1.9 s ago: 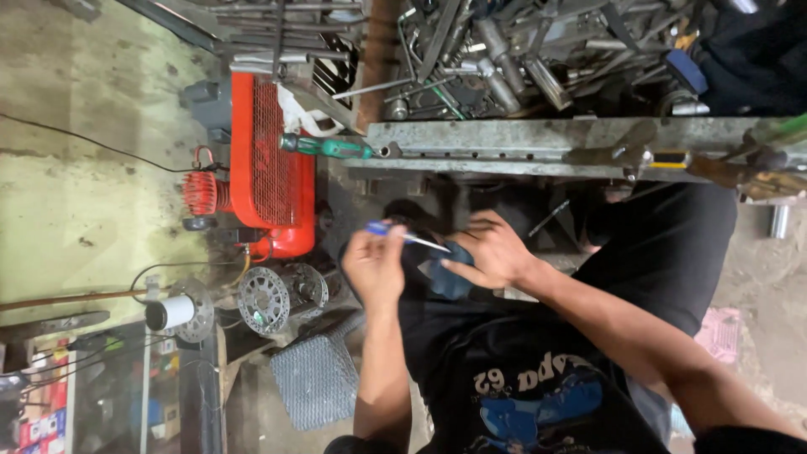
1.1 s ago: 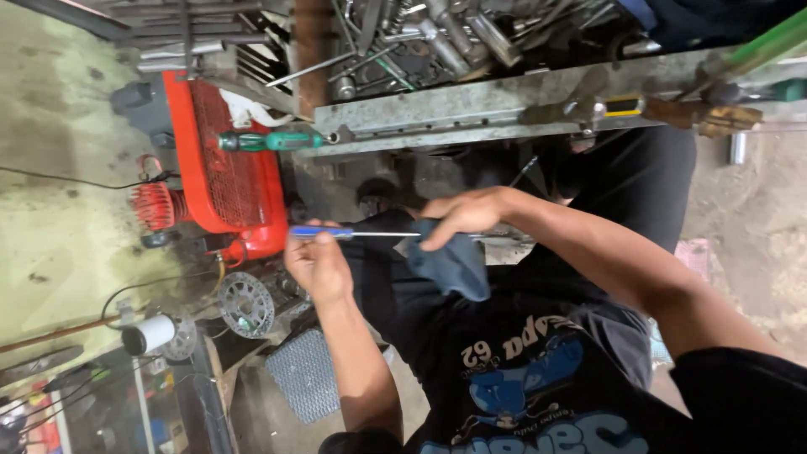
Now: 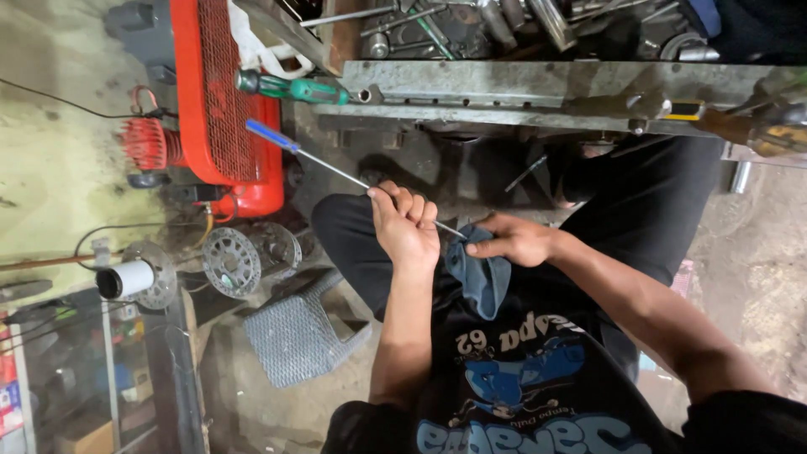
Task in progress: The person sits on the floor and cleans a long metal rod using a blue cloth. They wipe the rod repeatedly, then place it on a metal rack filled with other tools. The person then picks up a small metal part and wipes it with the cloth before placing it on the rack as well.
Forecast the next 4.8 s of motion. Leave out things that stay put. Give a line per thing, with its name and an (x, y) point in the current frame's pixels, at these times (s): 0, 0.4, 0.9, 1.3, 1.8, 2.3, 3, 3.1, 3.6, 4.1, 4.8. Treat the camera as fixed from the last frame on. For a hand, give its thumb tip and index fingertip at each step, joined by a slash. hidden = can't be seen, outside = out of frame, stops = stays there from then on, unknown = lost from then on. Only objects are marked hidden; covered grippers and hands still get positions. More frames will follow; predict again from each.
long blue-handled screwdriver: (353, 180) (265, 204) (306, 190) (357, 169) (501, 122) (445, 128) (438, 190) (419, 201) (447, 227) (449, 243) (471, 224)
blue cloth: (479, 270) (501, 246) (449, 262) (470, 223) (485, 175) (438, 227) (461, 180) (486, 153) (489, 172) (545, 186) (532, 189)
left hand: (367, 188)/(396, 194) (275, 211)/(304, 211) (336, 210)/(367, 213) (383, 215)/(406, 234) (445, 264)/(463, 276) (440, 274)/(444, 288) (404, 281)/(412, 277) (393, 282)/(401, 280) (405, 286)/(402, 287) (402, 256)/(383, 259) (434, 253)/(428, 264)
right hand: (468, 256)/(476, 259) (506, 230)/(496, 229) (453, 258)/(444, 235) (491, 229)/(485, 197) (488, 179)/(501, 140) (445, 238)/(454, 204) (474, 176)/(474, 146) (517, 145)/(503, 122) (504, 163)/(500, 168) (562, 166)/(528, 150) (562, 195)/(556, 142)

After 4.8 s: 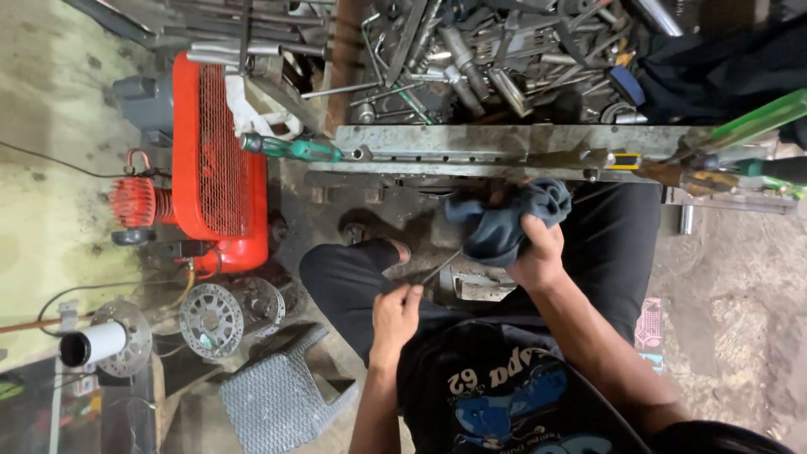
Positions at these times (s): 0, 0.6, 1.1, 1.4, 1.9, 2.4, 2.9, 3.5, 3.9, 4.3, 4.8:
long blue-handled screwdriver: (454, 256) (461, 254) (468, 225) (454, 220) (362, 275) (300, 288) (338, 272) (338, 281) (332, 280) (321, 269) (276, 271)
blue cloth: (507, 221) (511, 227) (465, 249) (463, 254) (433, 289) (513, 251) (468, 231) (398, 161) (356, 175) (360, 178) (414, 151)
small metal socket wrench: (361, 154) (361, 154) (361, 154) (361, 154) (361, 154) (361, 154) (361, 154) (361, 154) (361, 154) (371, 166) (414, 112)
left hand: (420, 286)/(414, 298) (418, 289)/(410, 306) (442, 293)/(442, 319) (428, 291)/(438, 277) (333, 265)/(333, 259) (190, 323)/(195, 304) (300, 276)/(292, 266) (311, 277)/(306, 269) (311, 274)/(304, 266) (306, 265)/(289, 253) (252, 278)/(228, 270)
right hand: (532, 225)/(525, 181) (558, 200)/(502, 201) (492, 239)/(469, 208) (467, 246)/(455, 223) (436, 298)/(425, 263) (514, 261)/(511, 230) (471, 232)/(465, 200) (405, 166)/(380, 153) (343, 195)/(338, 162) (341, 193)/(339, 172) (390, 143)/(391, 121)

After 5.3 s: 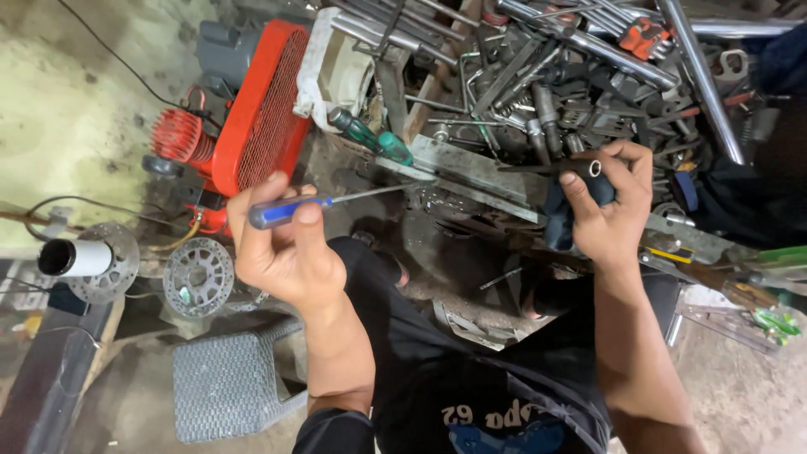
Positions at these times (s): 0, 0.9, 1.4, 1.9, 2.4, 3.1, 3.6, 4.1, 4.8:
long blue-handled screwdriver: (338, 199) (421, 153) (414, 135) (454, 89) (441, 149) stops
blue cloth: (567, 208) (570, 215) (567, 219) (555, 226) (539, 240) (528, 263) (484, 271) (467, 273) (435, 293)
small metal socket wrench: (561, 169) (559, 176) (560, 182) (569, 191) (537, 204) (478, 237) (474, 241) (463, 250) (399, 278)
left hand: (310, 201)/(280, 184) (424, 150)/(406, 121) (412, 127)/(395, 95) (467, 93)/(460, 49) (450, 164)/(430, 134) (464, 268)/(475, 273) (457, 293)/(468, 291) (465, 305)/(464, 300) (420, 277)/(418, 262)
right hand: (562, 177)/(580, 163) (564, 187)/(582, 166) (563, 194)/(581, 174) (560, 196)/(576, 178) (541, 209)/(553, 194) (582, 240)/(546, 213) (533, 256)/(488, 246) (495, 255)/(470, 248) (441, 277)/(437, 263)

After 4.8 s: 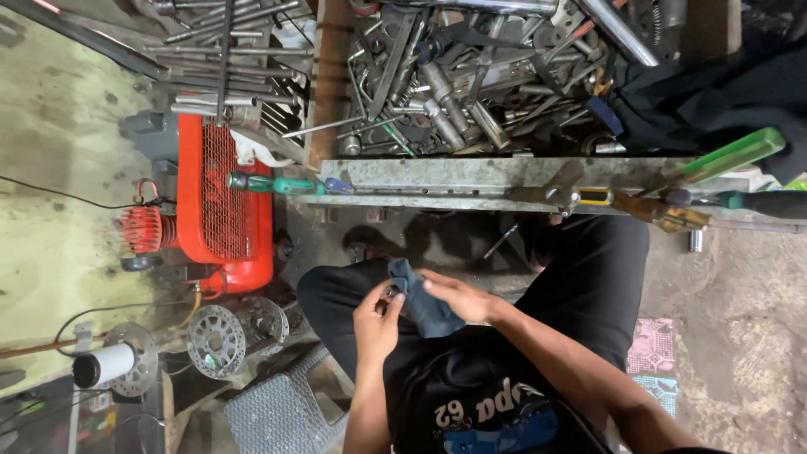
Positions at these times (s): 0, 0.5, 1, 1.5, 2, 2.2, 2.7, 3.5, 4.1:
blue cloth: (425, 303) (417, 304) (427, 298) (437, 318) (436, 302) (439, 302) (435, 301) (427, 289) (431, 276)
small metal socket wrench: (388, 298) (390, 301) (385, 298) (406, 299) (401, 293) (413, 287) (415, 288) (410, 289) (372, 284)
left hand: (401, 295)/(396, 281) (397, 298)/(395, 287) (372, 295)/(364, 284) (408, 304)/(410, 291) (414, 291)/(406, 280) (414, 293)/(406, 277) (422, 291)/(418, 277) (409, 289)/(404, 278) (347, 283)/(341, 272)
right hand: (423, 287)/(422, 270) (417, 309)/(408, 282) (428, 308)/(427, 290) (428, 315)/(416, 306) (428, 309)/(426, 298) (432, 305)/(434, 296) (431, 307)/(429, 298) (427, 305)/(429, 293) (436, 296)/(438, 290)

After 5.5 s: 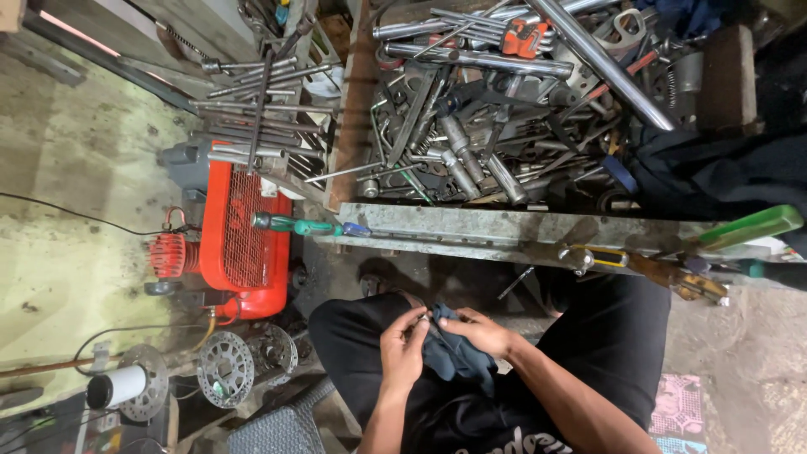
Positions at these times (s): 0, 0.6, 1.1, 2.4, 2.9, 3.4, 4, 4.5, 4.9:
blue cloth: (454, 351) (451, 347) (448, 349) (427, 318) (429, 320) (452, 304) (439, 322) (453, 303) (463, 294)
small metal socket wrench: (421, 318) (418, 322) (408, 314) (396, 308) (373, 304) (434, 326) (423, 334) (447, 335) (456, 321)
left hand: (426, 321)/(426, 308) (410, 314)/(407, 303) (415, 315)/(409, 307) (394, 306)/(391, 310) (375, 302)/(386, 298) (430, 336)/(427, 336) (433, 340)/(424, 339) (444, 341)/(441, 351) (453, 332)/(462, 349)
right hand: (440, 322)/(430, 330) (451, 308)/(428, 328) (441, 332)/(435, 326) (426, 332)/(432, 321) (427, 336)/(429, 325) (478, 274)/(438, 279) (432, 331)/(432, 321) (439, 312)/(449, 304) (477, 275)/(453, 281)

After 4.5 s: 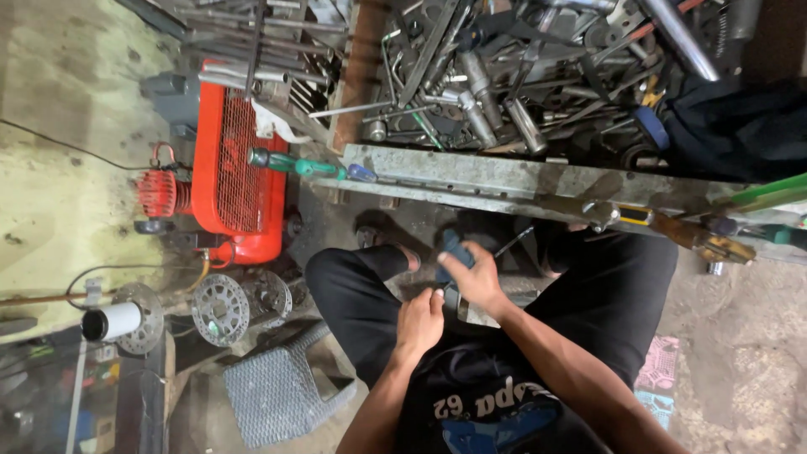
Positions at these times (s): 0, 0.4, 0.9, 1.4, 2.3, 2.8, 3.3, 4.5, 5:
blue cloth: (453, 256) (464, 248) (458, 257) (458, 270) (469, 262) (462, 266) (458, 277) (447, 294) (452, 285)
small metal socket wrench: (444, 288) (453, 275) (446, 274) (446, 290) (450, 275) (448, 256) (428, 279) (413, 276) (422, 271)
left hand: (440, 294)/(437, 303) (450, 285)/(457, 303) (450, 282)/(450, 290) (442, 289)/(441, 304) (456, 282)/(457, 294) (441, 269)/(443, 292) (430, 281)/(428, 274) (421, 278)/(423, 267) (426, 275)/(426, 258)
right hand: (438, 265)/(448, 257) (480, 229)/(454, 234) (475, 229)/(447, 244) (457, 242)/(446, 245) (479, 223)/(462, 230) (470, 237)/(451, 234) (453, 254)/(445, 261) (435, 300)/(442, 294) (439, 289)/(443, 286)

